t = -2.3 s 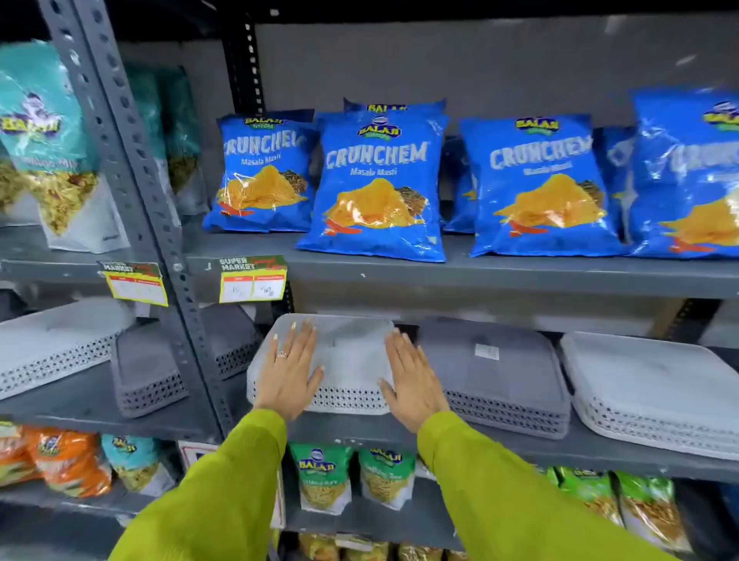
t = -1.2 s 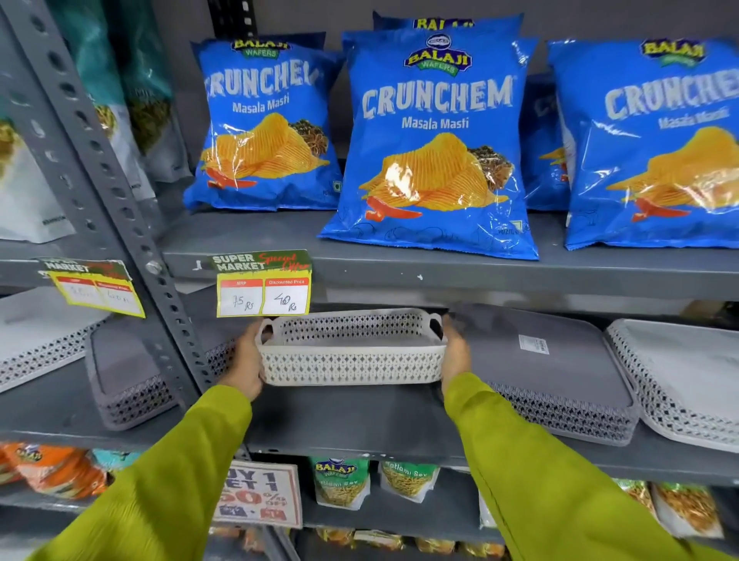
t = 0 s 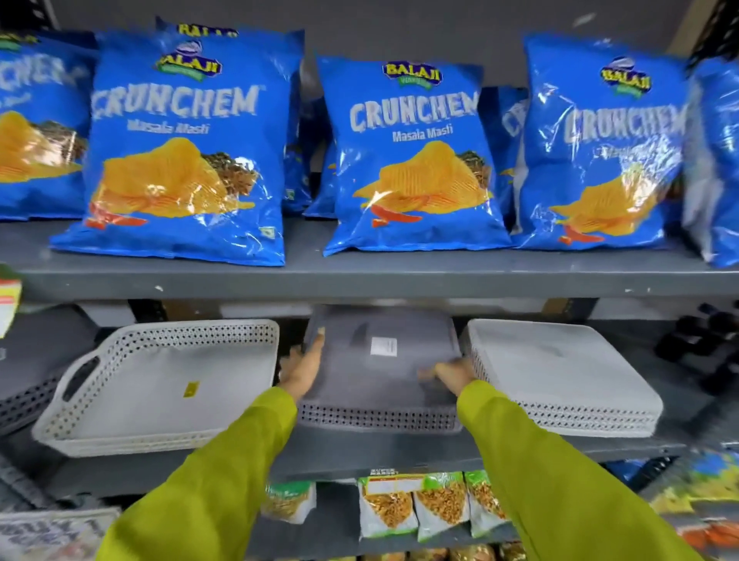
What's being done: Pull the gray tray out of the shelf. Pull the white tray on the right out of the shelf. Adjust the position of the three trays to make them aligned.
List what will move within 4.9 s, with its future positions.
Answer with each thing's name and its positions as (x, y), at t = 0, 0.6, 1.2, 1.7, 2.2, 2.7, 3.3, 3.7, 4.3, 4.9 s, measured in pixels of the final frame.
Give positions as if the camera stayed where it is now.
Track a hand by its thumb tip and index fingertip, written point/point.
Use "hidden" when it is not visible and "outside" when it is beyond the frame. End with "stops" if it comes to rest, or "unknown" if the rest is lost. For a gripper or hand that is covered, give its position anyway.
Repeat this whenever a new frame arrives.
gray perforated plastic tray: (381, 370) (365, 370) (385, 387) (392, 388) (392, 388) (392, 388) (392, 388) (392, 388) (380, 381) (378, 380)
white perforated plastic tray: (559, 376) (559, 376) (559, 376) (537, 376) (541, 357) (556, 379) (579, 382) (562, 374) (545, 371) (543, 371)
left hand: (322, 327)/(304, 348) (291, 349)/(300, 349) (310, 379)/(306, 359) (508, 367)/(501, 353) (525, 323)/(469, 337) (505, 350)/(476, 363) (326, 380)/(300, 358) (297, 408)/(272, 405) (289, 403)/(273, 400) (288, 409)/(277, 410)
right hand: (418, 373)/(427, 368) (432, 356)/(432, 360) (452, 362)/(465, 346) (607, 383)/(630, 386) (631, 347)/(622, 365) (629, 379)/(632, 393) (476, 382)/(494, 378) (470, 401)/(482, 378) (468, 396)/(479, 388) (467, 400)/(478, 397)

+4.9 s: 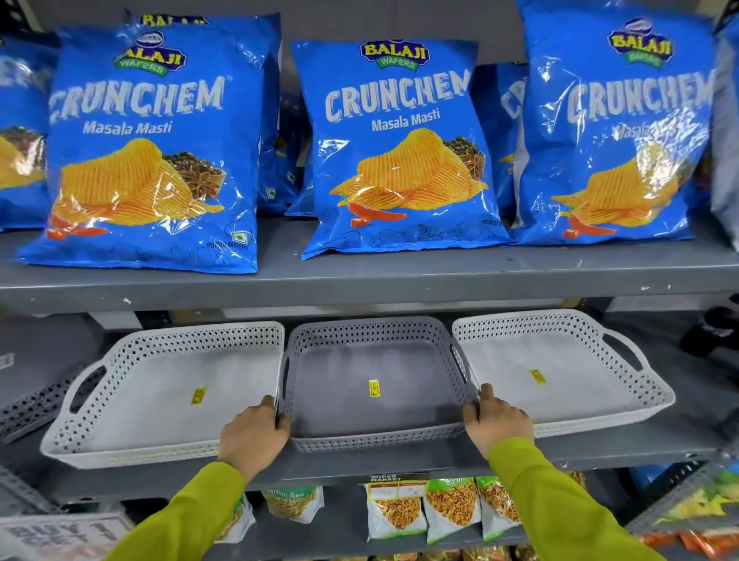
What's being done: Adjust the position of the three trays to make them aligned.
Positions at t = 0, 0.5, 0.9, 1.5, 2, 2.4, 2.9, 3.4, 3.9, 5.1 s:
white perforated plastic tray: (176, 391) (174, 396) (175, 395) (197, 365) (192, 368) (188, 377) (183, 387) (179, 390) (177, 395) (173, 400)
gray perforated plastic tray: (374, 383) (373, 383) (372, 381) (373, 355) (373, 363) (374, 378) (377, 391) (377, 396) (380, 401) (380, 402)
white perforated plastic tray: (553, 370) (552, 370) (566, 382) (545, 352) (549, 358) (554, 367) (561, 376) (563, 381) (568, 386) (569, 385)
left hand: (284, 412)/(273, 413) (290, 419)/(275, 412) (285, 419)/(275, 409) (295, 380)/(283, 371) (291, 389)/(275, 399) (287, 410)/(270, 418) (284, 426)/(267, 432) (281, 436)/(265, 443) (282, 440)/(267, 447) (285, 442)/(270, 448)
right hand: (471, 402)/(484, 398) (470, 403)/(482, 375) (467, 405)/(476, 376) (462, 369)/(464, 344) (467, 386)/(479, 387) (473, 403)/(487, 397) (478, 418)/(495, 420) (481, 425)/(495, 426) stops

